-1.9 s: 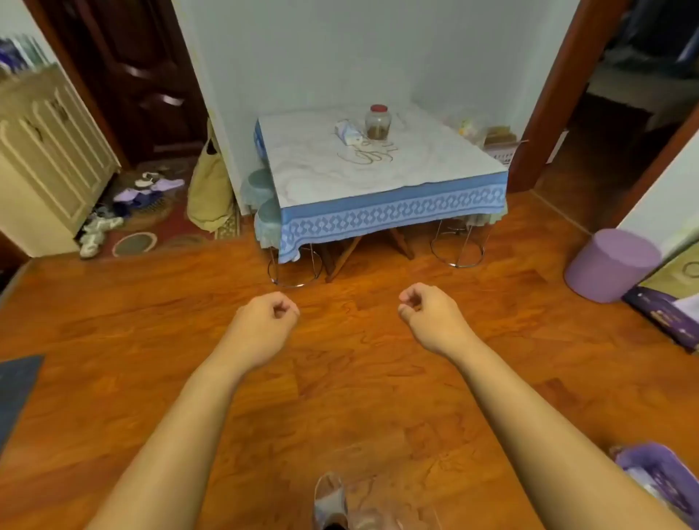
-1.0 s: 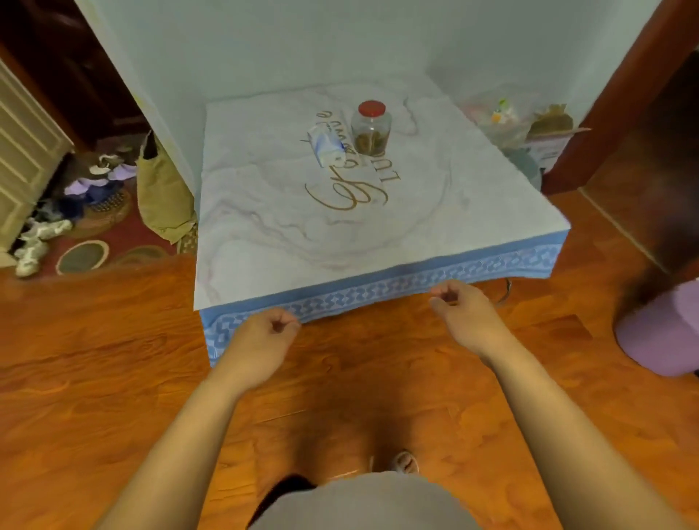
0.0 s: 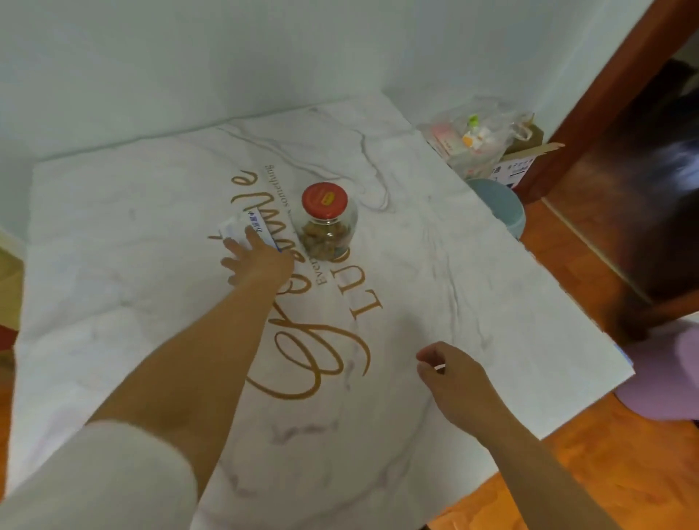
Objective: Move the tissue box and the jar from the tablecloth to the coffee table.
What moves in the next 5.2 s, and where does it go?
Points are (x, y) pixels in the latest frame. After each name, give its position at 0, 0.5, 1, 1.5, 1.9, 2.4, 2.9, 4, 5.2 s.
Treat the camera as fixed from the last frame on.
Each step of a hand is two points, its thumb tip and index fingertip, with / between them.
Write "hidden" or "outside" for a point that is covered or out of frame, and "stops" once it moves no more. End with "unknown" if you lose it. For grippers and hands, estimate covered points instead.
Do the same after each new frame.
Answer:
blue and white tissue pack: (249, 233) (227, 324) (228, 385) (227, 385) (236, 374) (467, 455) hidden hidden hidden
glass jar with red lid: (325, 223) (325, 223) (322, 223) (324, 228) (398, 340) outside hidden hidden hidden
left hand: (290, 249)/(248, 231) (268, 354)/(221, 319) (268, 410)/(217, 380) (269, 410)/(219, 381) (269, 418)/(233, 380) outside/(477, 476) unknown
right hand: (422, 360)/(417, 353) (401, 338)/(394, 335) (300, 214)/(310, 178) (308, 225)/(321, 186) (407, 331)/(445, 294) outside unknown

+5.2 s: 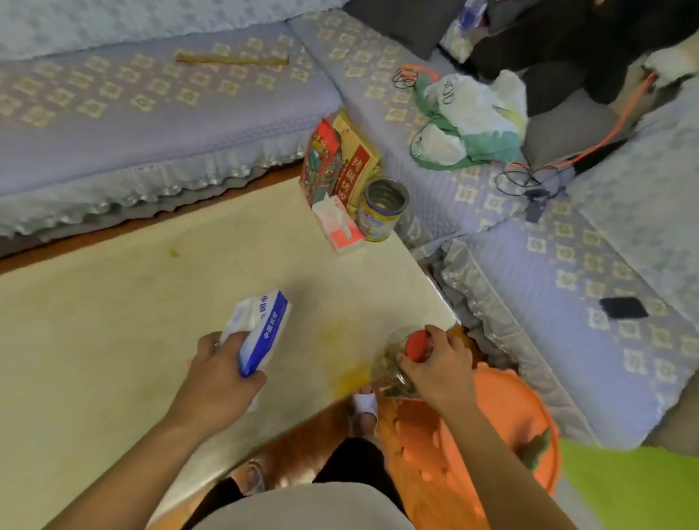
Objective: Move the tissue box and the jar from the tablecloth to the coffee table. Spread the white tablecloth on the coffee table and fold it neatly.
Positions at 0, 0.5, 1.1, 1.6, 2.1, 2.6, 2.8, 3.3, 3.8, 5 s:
blue and white tissue pack: (256, 333) (305, 305) (324, 299) (387, 295) (374, 265) (373, 268) (373, 268) hidden hidden hidden
glass jar with red lid: (402, 362) (404, 252) (403, 247) (408, 248) (408, 248) (408, 248) (408, 248) hidden hidden hidden
left hand: (258, 374)/(253, 334) (320, 334)/(297, 311) (344, 320)/(316, 307) (364, 348)/(344, 326) (333, 389)/(317, 371) (305, 433)/(290, 423) (243, 511)/(235, 496) unknown
right hand: (398, 357)/(427, 329) (402, 245)/(420, 229) (400, 239)/(408, 244) (396, 310)/(396, 306) (383, 287)/(381, 288) (378, 325)/(373, 329) (316, 371)/(306, 375) unknown

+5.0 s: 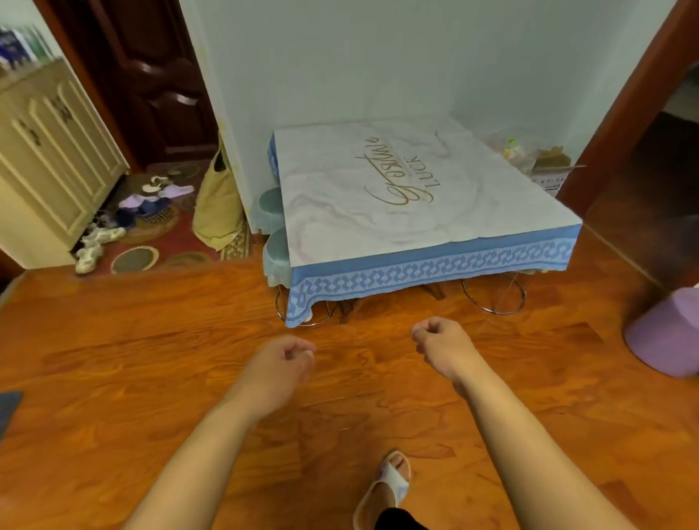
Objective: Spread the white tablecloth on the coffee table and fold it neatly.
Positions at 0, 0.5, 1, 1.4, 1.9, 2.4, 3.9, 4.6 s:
white marble-print tablecloth with gold lettering: (399, 178) (399, 178) (399, 178) (394, 182) (397, 185) (402, 203) (401, 203) (390, 231)
left hand: (312, 351)/(320, 349) (305, 259)/(312, 258) (294, 241)/(293, 245) (308, 233)/(309, 244) (294, 188)/(297, 196) (371, 164)/(373, 142) (363, 191)/(354, 189) (312, 201)/(311, 206)
right hand: (414, 327)/(410, 335) (385, 240)/(382, 243) (381, 245)/(378, 248) (390, 249)/(387, 255) (446, 203)/(444, 209) (410, 242)/(409, 247) (531, 197)/(533, 197) (492, 232)/(503, 237)

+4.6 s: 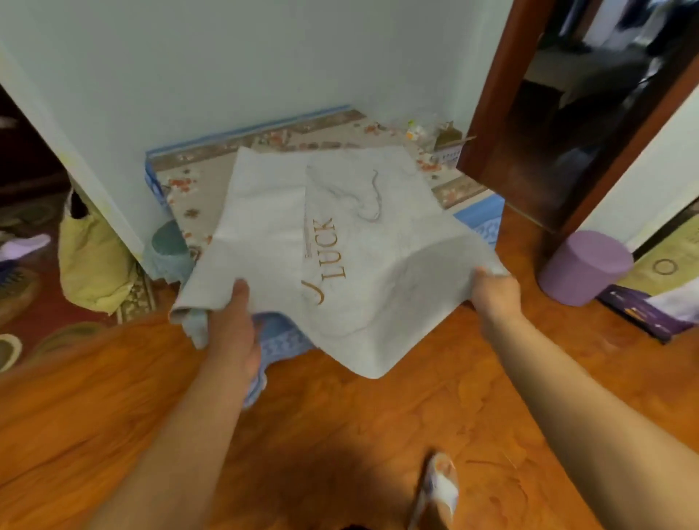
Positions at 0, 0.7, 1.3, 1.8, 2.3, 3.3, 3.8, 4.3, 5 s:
white marble-print tablecloth with gold lettering: (328, 251) outside hidden hidden hidden hidden hidden hidden hidden

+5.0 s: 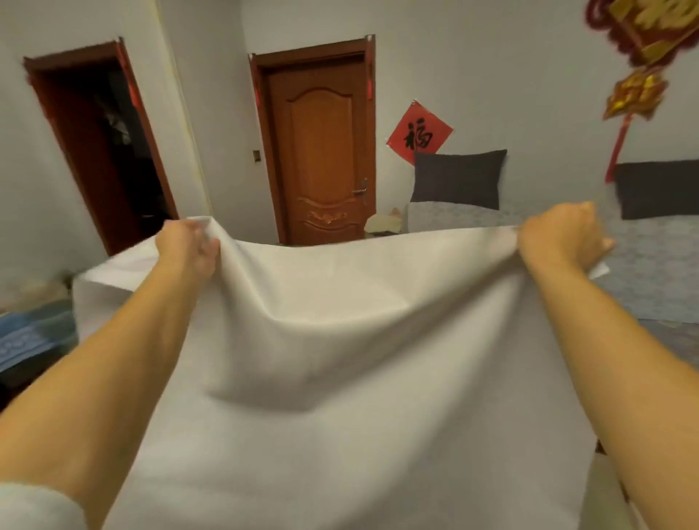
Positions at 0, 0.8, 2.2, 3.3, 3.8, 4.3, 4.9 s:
white marble-print tablecloth with gold lettering: (349, 399) (353, 498) outside outside outside outside outside
left hand: (194, 227)/(180, 217) outside outside outside outside outside outside
right hand: (553, 216)/(563, 218) outside outside outside outside outside outside

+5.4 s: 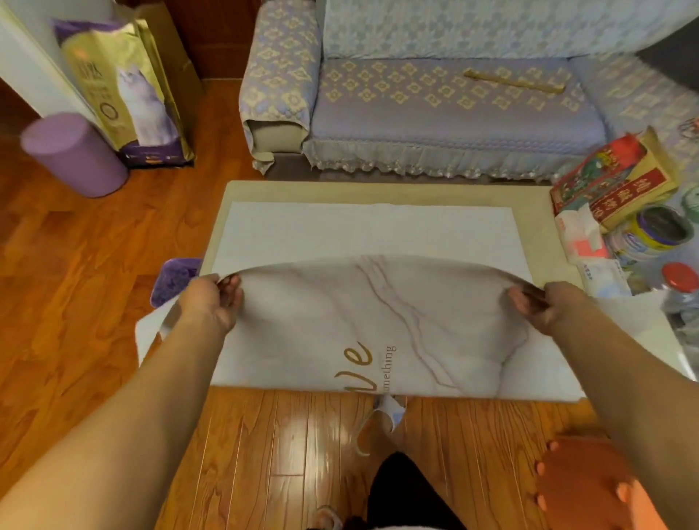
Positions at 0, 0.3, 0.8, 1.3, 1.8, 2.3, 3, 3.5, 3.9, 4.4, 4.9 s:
white marble-print tablecloth with gold lettering: (371, 311) (373, 281) (365, 293) (351, 286) (350, 261) (350, 251) (348, 249) (349, 250) (347, 247) (351, 261) (342, 269)
left hand: (215, 279)/(224, 275) (295, 242)/(276, 243) (320, 297)/(311, 283) (314, 244)/(308, 237) (309, 209)/(307, 207) (302, 203)/(304, 205) (327, 224)/(323, 212) (327, 223)/(322, 209) (327, 220)/(322, 205) (326, 287)/(319, 276) (323, 291)/(318, 274)
right hand: (544, 288)/(527, 287) (452, 235)/(448, 244) (391, 284)/(402, 267) (381, 242)/(384, 235) (387, 208)/(389, 211) (387, 208)/(387, 209) (390, 207)/(385, 208) (391, 207)/(385, 208) (350, 218)/(355, 206) (347, 224)/(358, 212) (339, 302)/(348, 285)

